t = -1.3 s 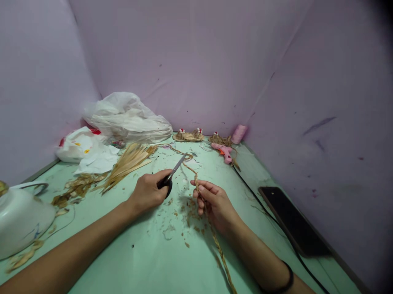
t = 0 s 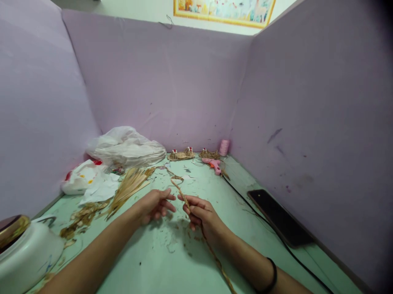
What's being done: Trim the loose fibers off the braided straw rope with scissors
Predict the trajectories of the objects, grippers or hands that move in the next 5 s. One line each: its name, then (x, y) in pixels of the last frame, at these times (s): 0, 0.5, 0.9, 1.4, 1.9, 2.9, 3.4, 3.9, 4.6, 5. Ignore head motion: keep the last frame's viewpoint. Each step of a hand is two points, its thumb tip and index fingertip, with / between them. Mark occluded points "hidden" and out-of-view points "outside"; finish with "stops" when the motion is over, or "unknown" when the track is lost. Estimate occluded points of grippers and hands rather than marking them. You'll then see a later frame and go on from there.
black-handled scissors: (158, 199) (153, 209) (153, 209) (153, 209) (156, 200) (158, 191) (163, 188) (171, 195) (177, 203) (173, 195)
braided straw rope: (187, 205) (185, 199) (185, 202) (182, 208) (185, 207) (200, 208) (203, 205) (202, 205) (205, 210) (201, 205)
left hand: (170, 189)/(173, 200) (175, 160)/(175, 161) (176, 164)/(177, 166) (165, 167)/(167, 169) (154, 202)/(156, 202) (152, 202)/(154, 202) (166, 200)/(162, 195) (166, 206)/(167, 192) (169, 212)/(180, 199) (169, 206)/(172, 192)
right hand: (188, 210)/(178, 198) (184, 201)/(180, 208) (184, 206)/(180, 206) (178, 210)/(178, 215) (183, 209)/(180, 211) (194, 201)/(195, 199) (197, 196)/(197, 193) (197, 198)/(197, 195) (195, 197)/(196, 194) (196, 198)/(193, 190)

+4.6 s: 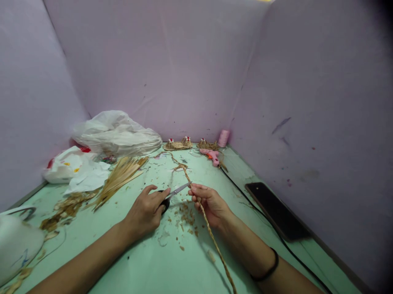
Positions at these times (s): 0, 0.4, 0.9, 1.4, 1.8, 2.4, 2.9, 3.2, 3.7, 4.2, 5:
black-handled scissors: (170, 196) (165, 186) (167, 193) (165, 195) (164, 189) (166, 195) (168, 196) (170, 194) (167, 195) (154, 183) (167, 199)
braided straw rope: (200, 203) (195, 198) (191, 191) (190, 191) (192, 192) (190, 192) (190, 190) (187, 195) (184, 197) (186, 194) (193, 194)
left hand: (161, 204)/(173, 191) (161, 198)/(165, 183) (162, 203)/(169, 186) (159, 203)/(171, 189) (159, 201)/(165, 184) (159, 204)/(171, 188) (161, 206)/(171, 192) (161, 207)/(171, 187) (157, 206)/(173, 190) (156, 192)/(156, 181) (161, 209)/(169, 194)
right hand: (190, 189)/(191, 186) (191, 190)/(188, 181) (188, 188)/(184, 181) (187, 189)/(183, 182) (189, 187)/(184, 181) (187, 190)/(182, 181) (188, 188)/(184, 180) (184, 193)/(179, 186) (181, 197)/(174, 197) (185, 198)/(182, 185) (188, 189)/(186, 185)

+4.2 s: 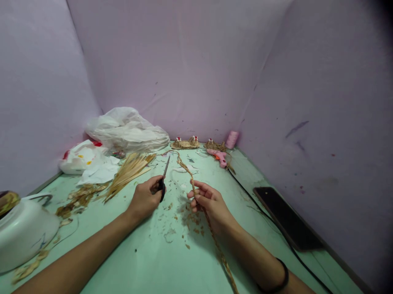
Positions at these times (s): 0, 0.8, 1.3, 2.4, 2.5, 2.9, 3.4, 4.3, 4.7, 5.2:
black-handled scissors: (163, 179) (177, 195) (179, 197) (172, 188) (172, 187) (173, 189) (175, 194) (172, 186) (171, 185) (177, 196)
braided straw rope: (195, 193) (201, 192) (193, 198) (195, 193) (195, 193) (197, 198) (198, 189) (200, 189) (202, 190) (197, 197)
left hand: (164, 188)/(164, 178) (169, 205)/(177, 192) (170, 209)/(181, 188) (166, 197)/(174, 183) (166, 198)/(174, 182) (167, 198)/(175, 183) (167, 201)/(178, 186) (164, 196)/(174, 184) (165, 195)/(173, 183) (170, 205)/(178, 186)
right hand: (194, 197)/(190, 183) (197, 188)/(194, 184) (189, 198)/(186, 191) (193, 193)/(189, 186) (193, 194)/(190, 187) (194, 193)/(193, 189) (195, 191)/(195, 184) (197, 189)/(198, 184) (202, 195)/(196, 182) (193, 191)/(190, 193)

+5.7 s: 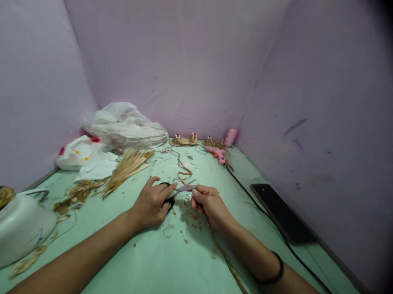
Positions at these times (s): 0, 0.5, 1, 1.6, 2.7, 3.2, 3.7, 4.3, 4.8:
black-handled scissors: (176, 191) (172, 186) (161, 176) (165, 163) (176, 190) (176, 192) (173, 184) (174, 193) (176, 193)
braided straw rope: (195, 191) (192, 188) (191, 194) (182, 206) (192, 192) (190, 195) (191, 187) (193, 192) (193, 192)
left hand: (166, 200)/(178, 185) (164, 195)/(175, 183) (171, 181)/(166, 173) (174, 173)/(167, 158) (165, 201)/(178, 183) (163, 203)/(179, 188) (164, 195)/(175, 180) (165, 202)/(178, 184) (164, 205)/(181, 189)
right hand: (190, 190)/(190, 199) (191, 187)/(185, 189) (189, 194)/(184, 192) (181, 206)/(176, 213) (190, 194)/(188, 189) (188, 197)/(187, 193) (190, 189)/(187, 186) (191, 191)/(189, 188) (190, 192)/(188, 190)

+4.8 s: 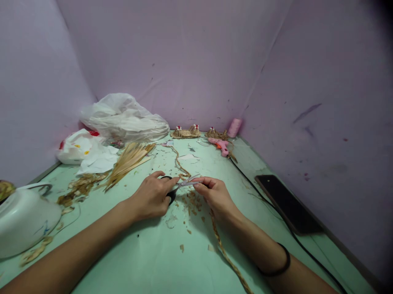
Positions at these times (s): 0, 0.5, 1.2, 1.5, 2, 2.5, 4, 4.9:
black-handled scissors: (178, 185) (170, 168) (161, 161) (159, 163) (161, 163) (163, 165) (174, 182) (181, 185)
braided straw rope: (196, 185) (193, 182) (184, 192) (183, 194) (181, 192) (184, 194) (190, 189) (202, 195)
left hand: (166, 197)/(183, 181) (172, 180)/(173, 170) (170, 167)/(168, 160) (163, 162)/(160, 154) (173, 166)/(162, 158) (172, 167)/(165, 161) (161, 192)/(178, 182) (169, 197)/(183, 181)
right hand: (192, 185)/(191, 182) (192, 181)/(191, 182) (183, 194)/(186, 192) (183, 198)/(188, 196) (180, 193)/(180, 191) (182, 194)/(181, 184) (188, 191)/(182, 178) (193, 188)/(190, 180)

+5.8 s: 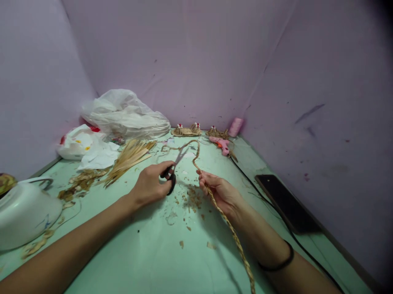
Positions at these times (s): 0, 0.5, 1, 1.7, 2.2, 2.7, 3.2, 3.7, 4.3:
black-handled scissors: (174, 166) (177, 180) (181, 184) (178, 176) (157, 159) (165, 160) (175, 171) (167, 175) (180, 183)
braided straw rope: (207, 188) (198, 187) (205, 191) (205, 187) (187, 189) (187, 196) (199, 191) (205, 193) (205, 197)
left hand: (172, 180)/(176, 167) (175, 189)/(180, 189) (175, 196)/(179, 176) (169, 188)/(178, 182) (166, 161)/(165, 155) (175, 174)/(173, 159) (172, 185)/(178, 172) (167, 182)/(166, 187) (171, 195)/(185, 179)
right hand: (201, 178)/(203, 171) (192, 184)/(192, 177) (196, 180)/(199, 175) (200, 179)/(201, 172) (185, 192)/(181, 182) (183, 188)/(173, 194) (192, 181)/(194, 180) (193, 183)/(196, 182) (193, 187)/(191, 181)

